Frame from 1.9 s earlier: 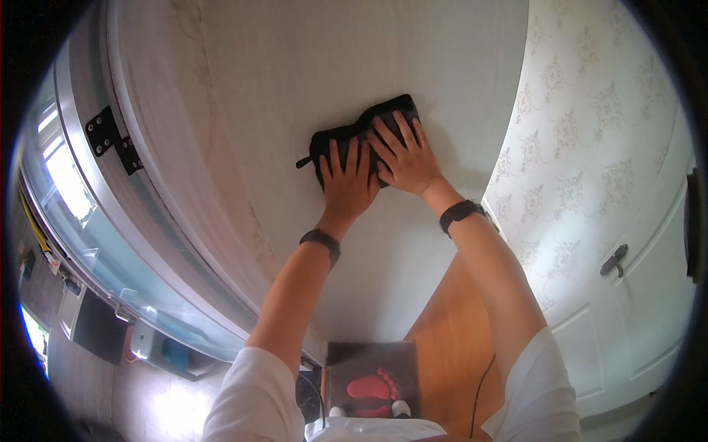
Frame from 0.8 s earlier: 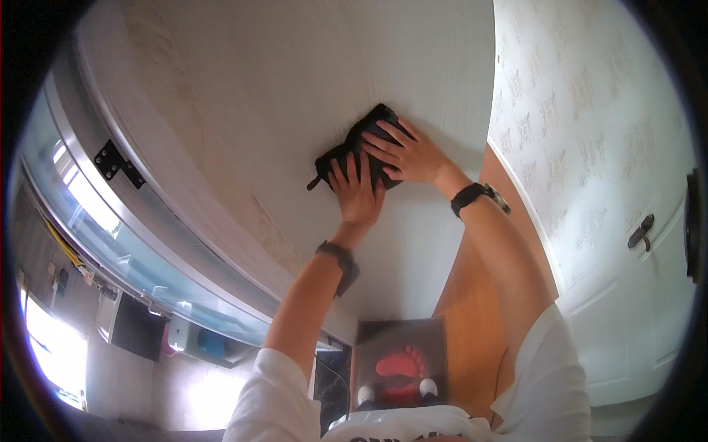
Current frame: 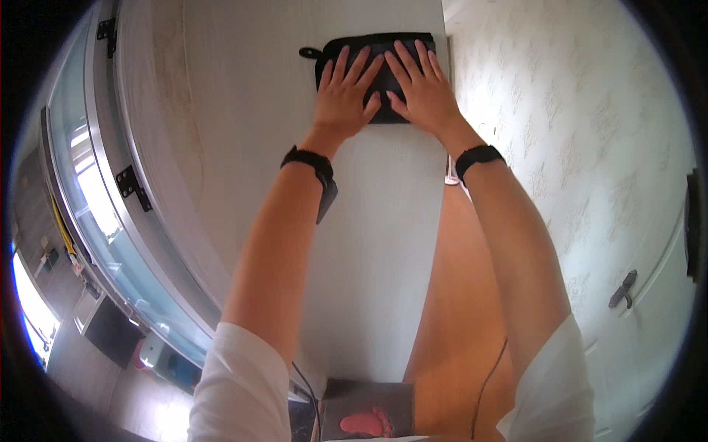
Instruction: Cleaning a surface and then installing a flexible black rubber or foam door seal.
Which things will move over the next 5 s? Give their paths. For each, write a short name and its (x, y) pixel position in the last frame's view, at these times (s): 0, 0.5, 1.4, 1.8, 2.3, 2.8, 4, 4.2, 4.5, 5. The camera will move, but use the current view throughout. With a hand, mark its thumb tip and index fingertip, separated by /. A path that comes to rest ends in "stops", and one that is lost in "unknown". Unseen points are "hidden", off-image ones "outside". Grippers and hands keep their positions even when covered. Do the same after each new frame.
dark gray cleaning cloth: (378, 77) outside outside outside outside (374, 30) (380, 93) (379, 99) (381, 102) (383, 106)
left hand: (378, 93)/(381, 58) outside outside outside outside (370, 20)/outside (377, 90)/(373, 59) (379, 96)/(373, 64) (383, 102)/(376, 70) (384, 107)/(377, 74)
right hand: (390, 93)/(389, 56) outside outside outside outside (380, 18)/outside (389, 87)/(389, 55) unknown

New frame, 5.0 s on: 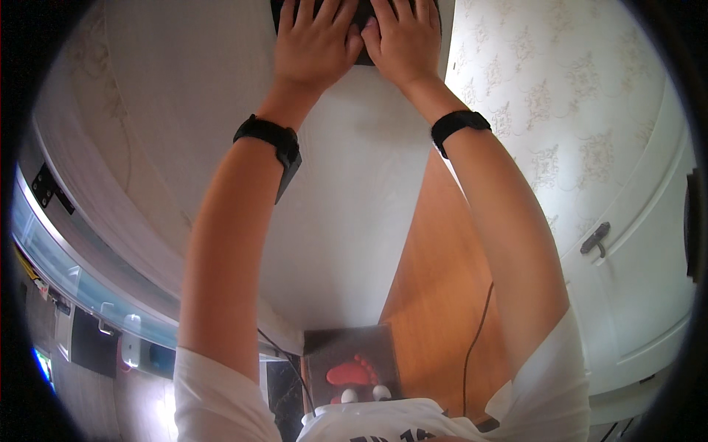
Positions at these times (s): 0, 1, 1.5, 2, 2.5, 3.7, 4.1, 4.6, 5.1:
dark gray cleaning cloth: (361, 20) (364, 96) (368, 154) (368, 173) hidden (171, 279) (167, 293) (184, 271) (165, 295)
left hand: (364, 20)/outside (366, 116)/(368, 92) (371, 173)/(370, 163) (378, 199)/(372, 186) (353, 365)/(350, 365) (143, 299)/(137, 297) (137, 304)/(132, 304) (157, 286)/(146, 299) (133, 301)/(129, 310)
right hand: (374, 19)/outside (374, 111)/(371, 87) (376, 172)/(378, 157) (372, 187)/(379, 182) (348, 362)/(346, 359) (185, 238)/(191, 233) (174, 276)/(182, 266) (199, 226)/(207, 223) (182, 271)/(186, 258)

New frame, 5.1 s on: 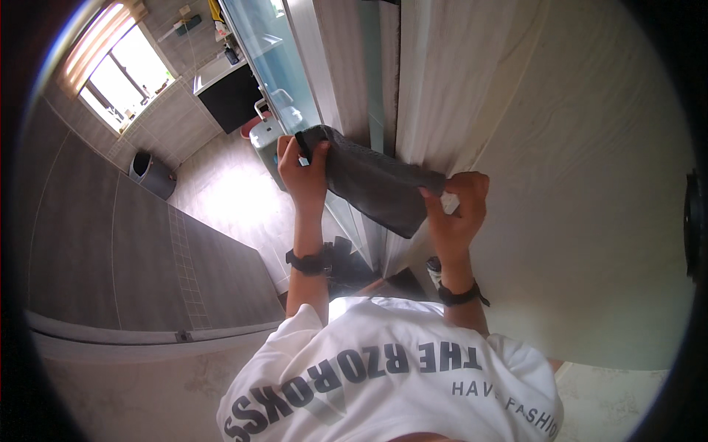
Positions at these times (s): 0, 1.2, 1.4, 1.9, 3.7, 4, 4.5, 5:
dark gray cleaning cloth: (374, 182) (323, 245) (328, 230) (312, 232) (377, 177) (413, 180) (377, 168) (397, 174)
left hand: (326, 142)/(311, 144) (311, 246)/(308, 231) (333, 251)/(321, 228) (275, 246)/(268, 226) (291, 138)/(281, 123) (322, 133)/(309, 120) (296, 105)/(288, 99) (309, 125)/(300, 118)
right hand: (421, 189)/(442, 187) (330, 274)/(323, 244) (326, 278)/(324, 244) (366, 202)/(343, 206) (474, 194)/(486, 176) (518, 184)/(529, 174) (464, 192)/(470, 177) (493, 176)/(506, 161)

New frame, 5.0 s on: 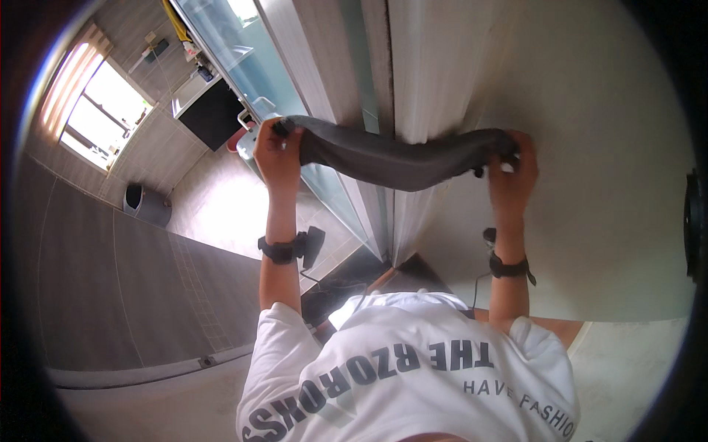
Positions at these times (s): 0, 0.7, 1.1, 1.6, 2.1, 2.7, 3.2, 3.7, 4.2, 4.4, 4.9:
dark gray cleaning cloth: (398, 164) (412, 161) (381, 163) (407, 173) (401, 163) (368, 142) (398, 135) (401, 146) (370, 162) (384, 169) (379, 187)
left hand: (301, 128)/(290, 122) (310, 140)/(300, 132) (290, 113)/(284, 111) (314, 134)/(304, 126) (297, 116)/(284, 111) (270, 105)/(266, 109) (283, 112)/(269, 111) (282, 118)/(270, 114) (288, 123)/(284, 127) (296, 136)/(289, 131) (313, 155)/(303, 163)
right hand: (493, 151)/(504, 133) (510, 144)/(518, 128) (464, 161)/(470, 147) (502, 157)/(509, 143) (500, 142)/(504, 133) (466, 144)/(466, 127) (526, 120)/(533, 108) (518, 138)/(525, 127) (451, 173)/(456, 157) (473, 160)/(479, 145) (445, 182)/(448, 170)

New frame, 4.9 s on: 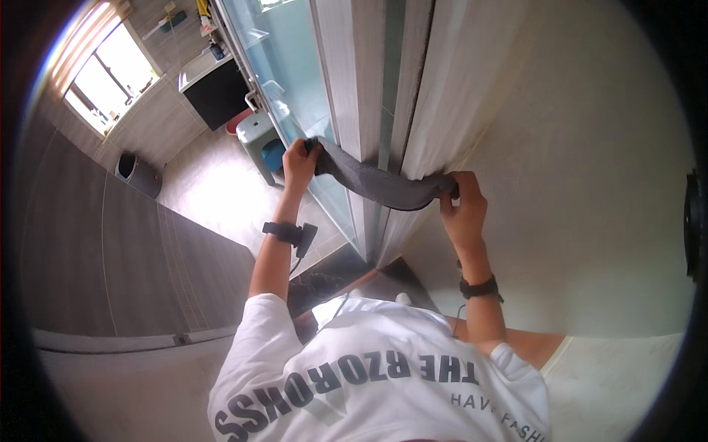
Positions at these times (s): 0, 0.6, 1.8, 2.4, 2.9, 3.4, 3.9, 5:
dark gray cleaning cloth: (379, 186) (362, 222) (130, 353) (119, 331) (133, 365) (115, 316) (127, 353) (111, 320)
left hand: (318, 146)/(307, 152) (303, 228)/(298, 233) (163, 440)/outside (141, 408)/(142, 417) outside (133, 386)/(127, 394) (150, 439)/outside (137, 387)/(132, 394)
right hand: (446, 190)/(450, 179) (419, 212)/(423, 205) (117, 276)/(111, 273) (99, 261)/(96, 257) (120, 299)/(112, 298) (97, 246)/(95, 240) (103, 285)/(101, 280) (95, 247)/(93, 240)

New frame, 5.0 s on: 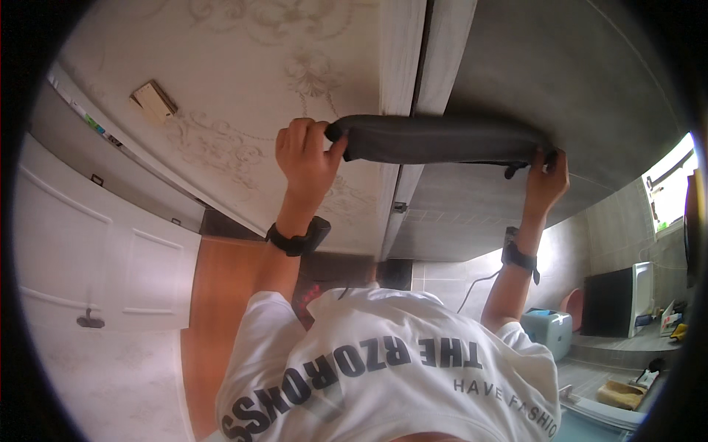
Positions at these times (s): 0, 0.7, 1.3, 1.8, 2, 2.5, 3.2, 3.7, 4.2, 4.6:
dark gray cleaning cloth: (440, 139) (376, 151) (382, 143) (443, 143) (405, 141) (433, 143) (413, 165) (384, 173) (423, 180) (364, 176)
left hand: (342, 134)/(328, 129) (269, 125)/(270, 113) (306, 127)/(293, 127) (372, 140)/(356, 133) (331, 124)/(317, 120) (362, 136)/(349, 134) (348, 160)/(339, 153) (326, 152)/(321, 146) (361, 180)/(353, 175) (305, 160)/(295, 159)
right hand: (539, 149)/(547, 149) (473, 150)/(475, 138) (457, 146)/(476, 140) (515, 146)/(531, 147) (473, 136)/(489, 139) (499, 145)/(518, 145) (472, 160)/(490, 158) (435, 180)/(448, 175) (481, 184)/(492, 185) (419, 190)/(431, 187)

